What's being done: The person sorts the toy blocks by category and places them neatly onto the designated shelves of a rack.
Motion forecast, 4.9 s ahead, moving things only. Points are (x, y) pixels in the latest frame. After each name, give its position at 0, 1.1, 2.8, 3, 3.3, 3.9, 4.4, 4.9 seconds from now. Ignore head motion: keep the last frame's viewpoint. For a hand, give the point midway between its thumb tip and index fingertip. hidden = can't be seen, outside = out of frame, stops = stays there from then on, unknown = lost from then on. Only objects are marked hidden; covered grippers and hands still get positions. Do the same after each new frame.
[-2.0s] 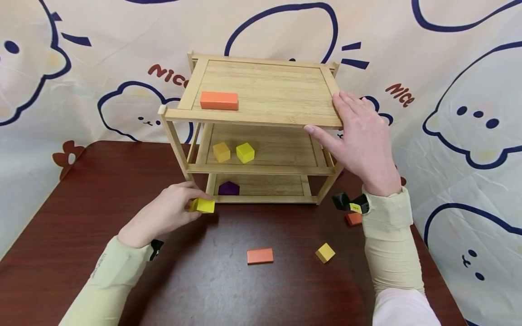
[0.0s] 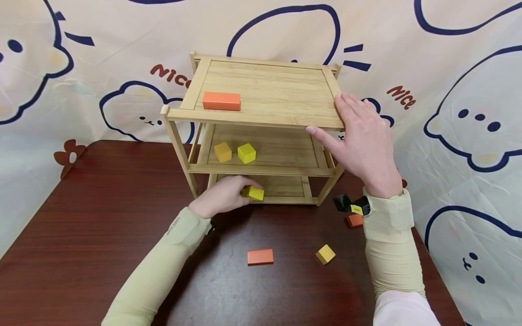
left hand: (251, 195) (255, 191) (248, 198) (244, 191) (228, 169) (196, 117) (201, 99) (206, 99)

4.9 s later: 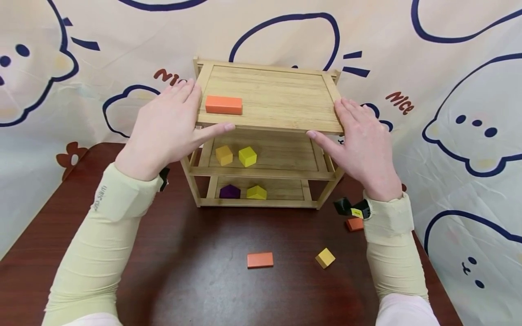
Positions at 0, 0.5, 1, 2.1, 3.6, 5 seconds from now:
right hand: (318, 116) (319, 116) (310, 138) (258, 228) (252, 263) (253, 250)

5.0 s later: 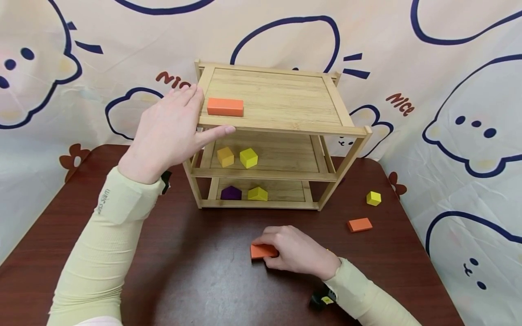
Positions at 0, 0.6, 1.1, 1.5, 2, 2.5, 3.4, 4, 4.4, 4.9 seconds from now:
orange rectangular block: (263, 252) (270, 226) (274, 210) (275, 199) (279, 178) (287, 152) (298, 116) (290, 106) (281, 105) (275, 106)
right hand: (254, 251) (260, 227) (265, 211) (266, 200) (271, 180) (279, 153) (288, 116) (279, 104) (269, 103) (265, 105)

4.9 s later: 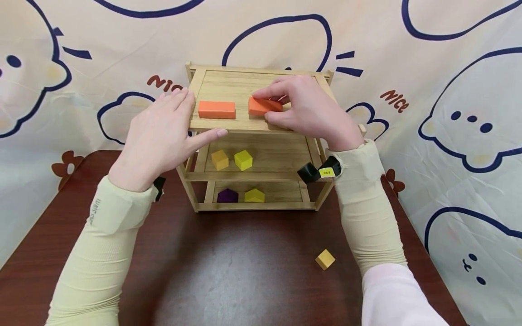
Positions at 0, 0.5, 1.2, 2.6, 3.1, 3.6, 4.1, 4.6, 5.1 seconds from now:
right hand: (256, 106) (255, 108) (255, 99) (284, 137) (290, 166) (292, 188) (296, 204) (299, 219) (307, 235)

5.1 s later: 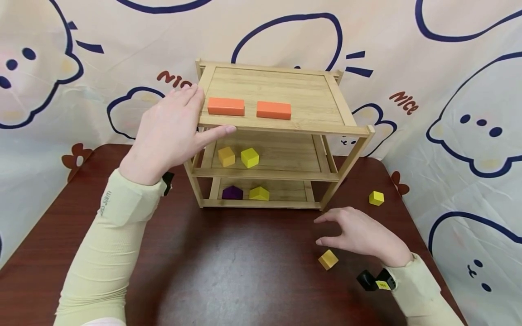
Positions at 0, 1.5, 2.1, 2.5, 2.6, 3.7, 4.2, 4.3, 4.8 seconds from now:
orange-yellow cube: (328, 260) (326, 258) (327, 257) (325, 250) (324, 247) (315, 231) (310, 220) (310, 220) (307, 213)
right hand: (311, 234) (318, 263) (320, 260) (317, 252) (316, 250) (307, 234) (305, 224) (304, 224) (299, 215)

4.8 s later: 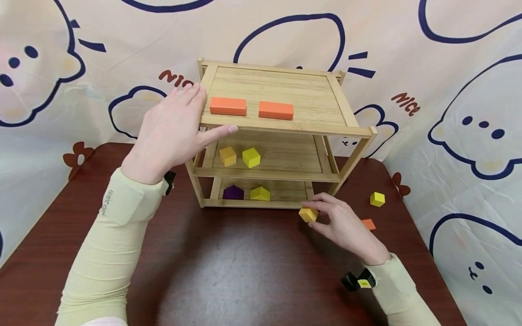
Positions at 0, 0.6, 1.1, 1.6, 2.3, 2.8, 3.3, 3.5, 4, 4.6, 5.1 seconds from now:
orange-yellow cube: (308, 214) (305, 207) (300, 202) (300, 195) (296, 176) (288, 162) (280, 156) (279, 157) stops
right hand: (300, 215) (298, 209) (293, 203) (293, 196) (290, 177) (282, 162) (275, 156) (273, 156) stops

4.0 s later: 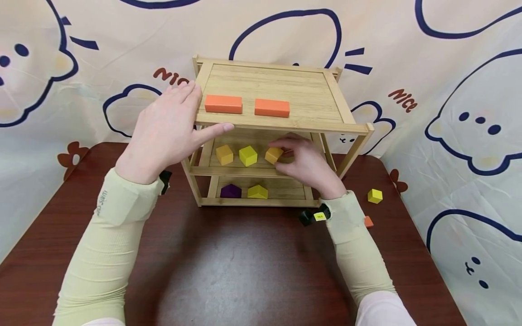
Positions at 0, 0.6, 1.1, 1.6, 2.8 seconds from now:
right hand: (268, 155) (266, 156) (266, 154) (272, 155) (315, 162)

